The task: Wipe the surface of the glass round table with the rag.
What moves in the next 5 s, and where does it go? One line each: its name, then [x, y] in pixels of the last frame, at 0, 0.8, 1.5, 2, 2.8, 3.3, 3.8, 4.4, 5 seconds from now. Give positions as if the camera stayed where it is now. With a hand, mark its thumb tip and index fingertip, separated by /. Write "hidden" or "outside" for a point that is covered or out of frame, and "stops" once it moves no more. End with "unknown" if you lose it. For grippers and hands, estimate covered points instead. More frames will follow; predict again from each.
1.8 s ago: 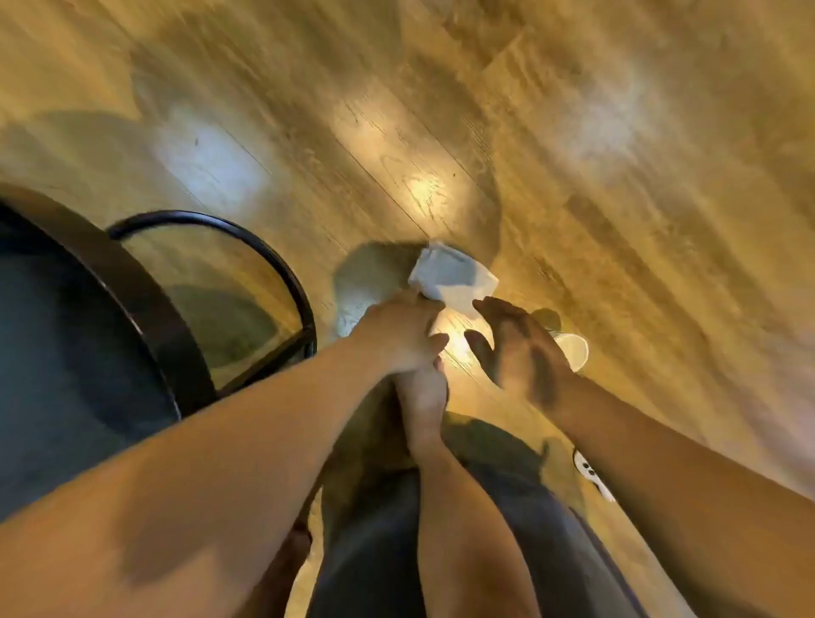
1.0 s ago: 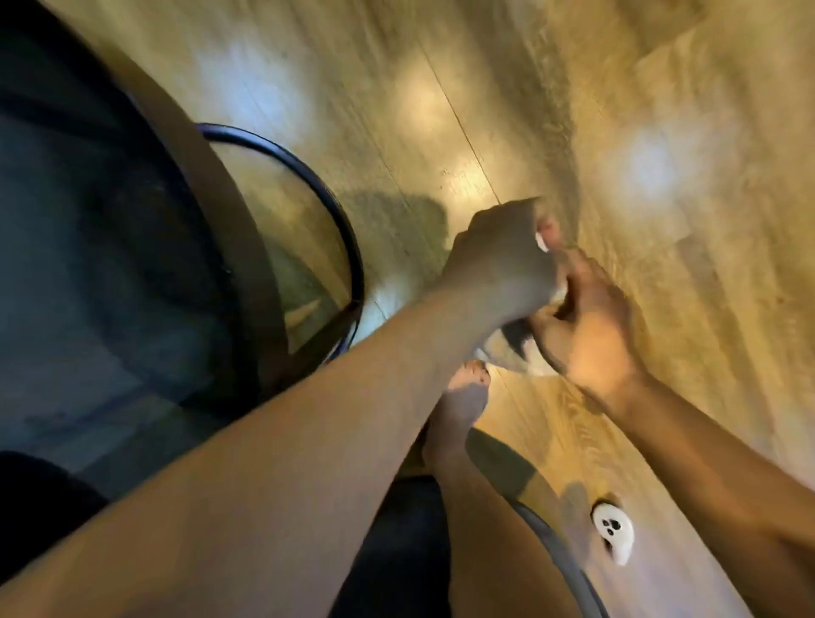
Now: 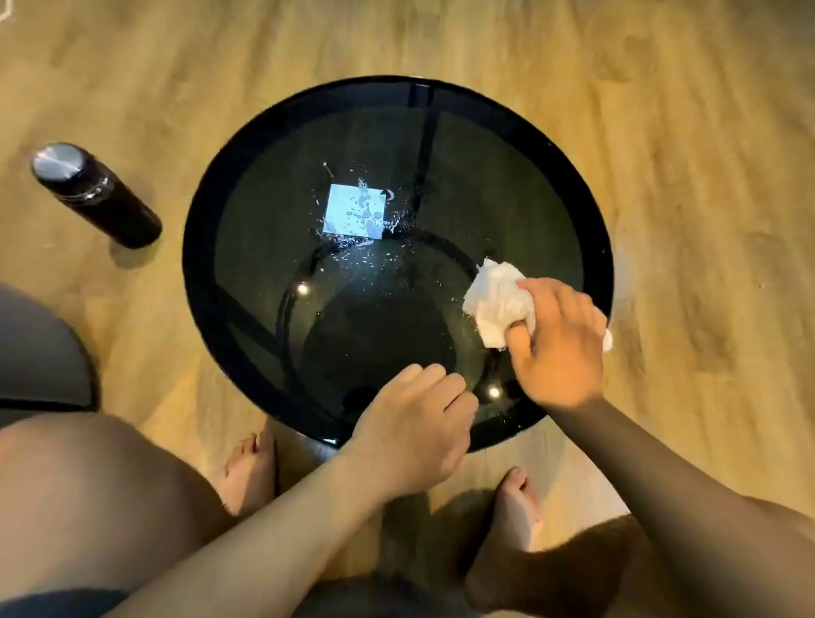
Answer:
white cloth rag: [506, 303] [429, 535] [592, 386] [424, 478] [423, 487] [430, 421] [612, 368] [437, 444] [275, 549]
left hand: [465, 431]/[454, 430] [380, 552]/[373, 564] [314, 445]/[290, 386] [298, 437]/[284, 392] [294, 437]/[287, 395] [289, 439]/[288, 396] [268, 413]/[258, 370] [254, 412]/[250, 374] [250, 414]/[249, 378]
right hand: [519, 323]/[522, 292] [401, 577]/[434, 516] [571, 386]/[600, 369] [421, 502]/[449, 451] [414, 504]/[431, 444] [403, 459]/[429, 426] [593, 366]/[612, 350] [433, 464]/[440, 416] [230, 568]/[272, 503]

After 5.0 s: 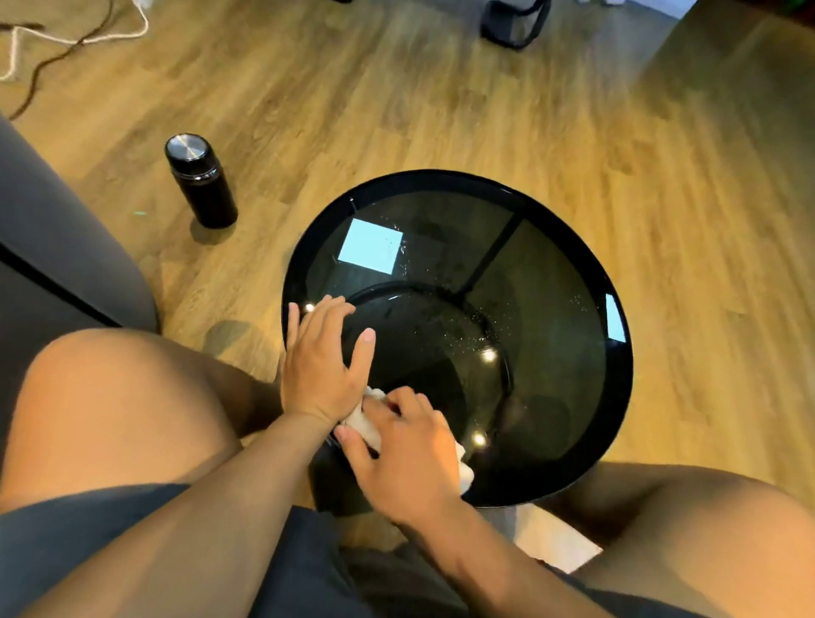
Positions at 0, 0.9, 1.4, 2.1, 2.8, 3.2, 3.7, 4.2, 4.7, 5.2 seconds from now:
white cloth rag: [376, 423] [366, 428] [534, 437] [597, 400] [549, 391] [379, 442] [338, 233] [314, 313] [464, 460] [370, 249]
left hand: [365, 329]/[354, 313] [353, 323]/[343, 307] [361, 324]/[350, 306] [358, 321]/[349, 305] [353, 319]/[345, 305] [330, 306]/[319, 295] [349, 317]/[328, 289] [315, 299]/[296, 280] [324, 307]/[297, 282] [323, 310]/[301, 288]
right hand: [344, 428]/[363, 403] [367, 447]/[373, 410] [520, 426]/[533, 412] [576, 373]/[592, 357] [550, 359]/[561, 345] [369, 427]/[381, 404] [335, 199]/[353, 187] [309, 342]/[300, 313] [446, 456]/[443, 425] [372, 224]/[382, 206]

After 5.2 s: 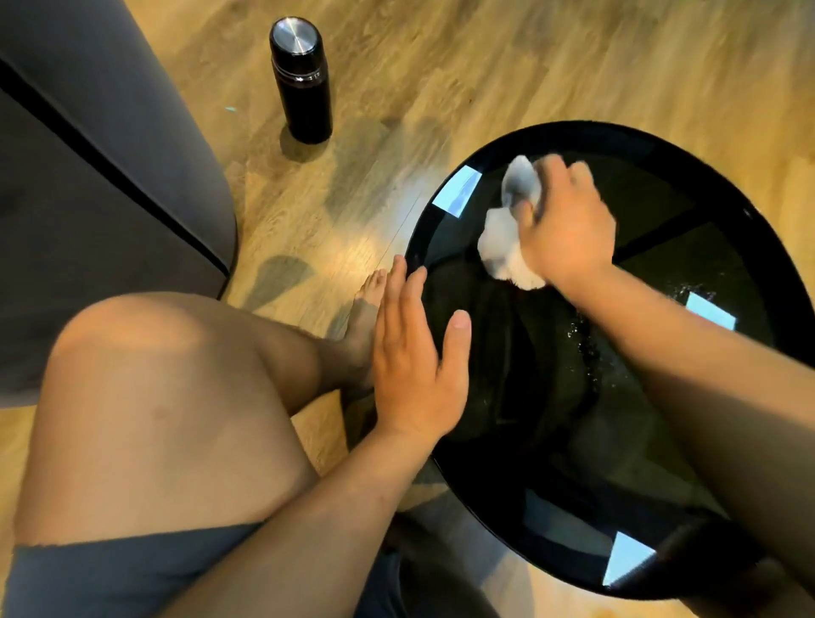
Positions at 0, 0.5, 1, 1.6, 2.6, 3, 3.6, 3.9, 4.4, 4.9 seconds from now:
white cloth rag: [511, 227] [532, 212] [705, 477] [539, 461] [799, 439] [490, 452] [536, 491] [580, 499] [499, 471] [796, 403]
left hand: [456, 313]/[424, 268] [463, 305]/[431, 262] [459, 303]/[426, 263] [501, 344]/[477, 280] [495, 333]/[473, 278] [496, 335]/[476, 281] stops
right hand: [525, 196]/[543, 173] [552, 211]/[561, 186] [724, 472]/[731, 424] [529, 495]/[535, 436] [802, 428]/outside [464, 471]/[476, 421] [507, 511]/[515, 458] [610, 516]/[606, 466] [475, 492]/[482, 437] [798, 373]/[808, 367]

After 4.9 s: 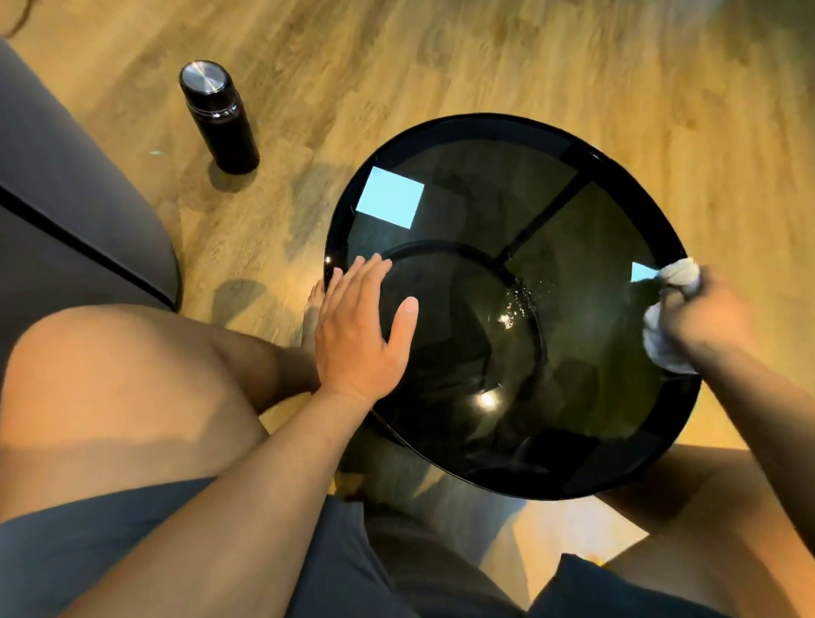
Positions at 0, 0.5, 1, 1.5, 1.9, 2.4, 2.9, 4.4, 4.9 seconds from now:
white cloth rag: [671, 315] [497, 370] [549, 327] [671, 343] [400, 361] [666, 328] [578, 380] [414, 390] [553, 423]
left hand: [405, 294]/[388, 262] [403, 293]/[391, 267] [399, 294]/[386, 266] [402, 295]/[388, 265] [397, 295]/[390, 267] [401, 293]/[388, 265] [397, 292]/[386, 264] [395, 292]/[387, 271] [573, 421]/[551, 403]
right hand: [664, 289]/[675, 284] [488, 355]/[491, 325] [521, 325]/[534, 314] [666, 325]/[681, 327] [393, 350]/[401, 327] [655, 297]/[673, 305] [566, 355]/[571, 336] [413, 386]/[431, 367] [587, 409]/[564, 365]

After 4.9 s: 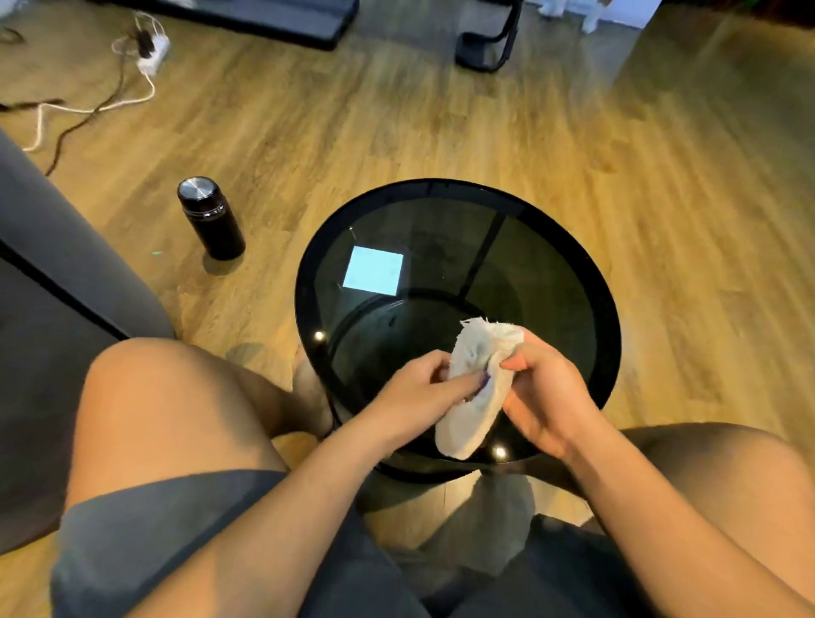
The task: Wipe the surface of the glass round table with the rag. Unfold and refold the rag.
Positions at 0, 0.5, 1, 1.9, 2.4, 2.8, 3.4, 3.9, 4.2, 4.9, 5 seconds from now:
white cloth rag: [476, 382] [451, 421] [461, 424] [470, 397] [468, 378] [485, 373] [451, 376] [447, 342] [438, 302] [443, 315] [444, 318]
left hand: [486, 374]/[478, 372] [432, 355]/[453, 381] [425, 377]/[438, 382] [429, 377]/[437, 362] [377, 341]/[375, 339] [397, 341]/[397, 324] [437, 377]/[427, 330] [429, 312]/[420, 279] [424, 282]/[412, 254] [442, 356]/[438, 318] [446, 365]/[440, 333]
right hand: [499, 366]/[474, 335] [467, 396]/[448, 390] [491, 382]/[465, 390] [516, 378]/[502, 371] [562, 350]/[562, 353] [582, 349]/[586, 363] [471, 404]/[480, 362] [475, 326]/[471, 305] [459, 280]/[452, 269] [487, 359]/[486, 343] [465, 354]/[467, 338]

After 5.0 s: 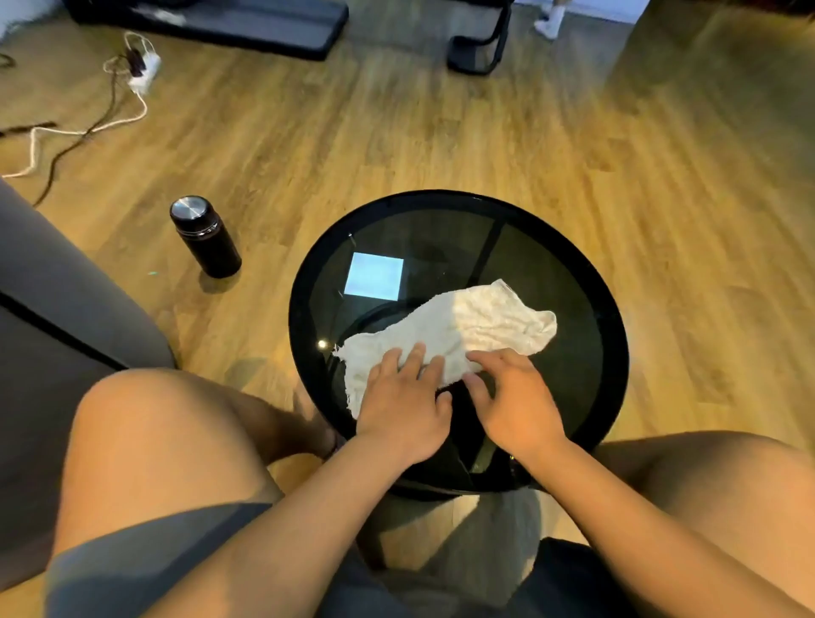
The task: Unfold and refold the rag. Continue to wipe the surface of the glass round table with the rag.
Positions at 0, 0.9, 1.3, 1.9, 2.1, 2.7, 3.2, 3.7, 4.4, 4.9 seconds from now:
white cloth rag: [443, 338] [454, 351] [482, 339] [462, 375] [459, 325] [455, 205] [444, 437] [410, 255] [377, 421] [331, 237]
left hand: [447, 388]/[440, 353] [436, 321]/[429, 324] [443, 333]/[443, 311] [362, 299]/[350, 274] [376, 315]/[364, 287] [381, 317]/[370, 287] [332, 284]/[310, 263] [338, 284]/[306, 264] [300, 272]/[299, 258] [287, 263]/[288, 257]
right hand: [466, 375]/[468, 357] [490, 356]/[489, 353] [525, 338]/[531, 320] [424, 401]/[438, 362] [431, 337]/[440, 307] [429, 222]/[437, 205] [426, 508]/[421, 455] [394, 259]/[394, 236] [370, 465]/[364, 428] [324, 238]/[338, 231]

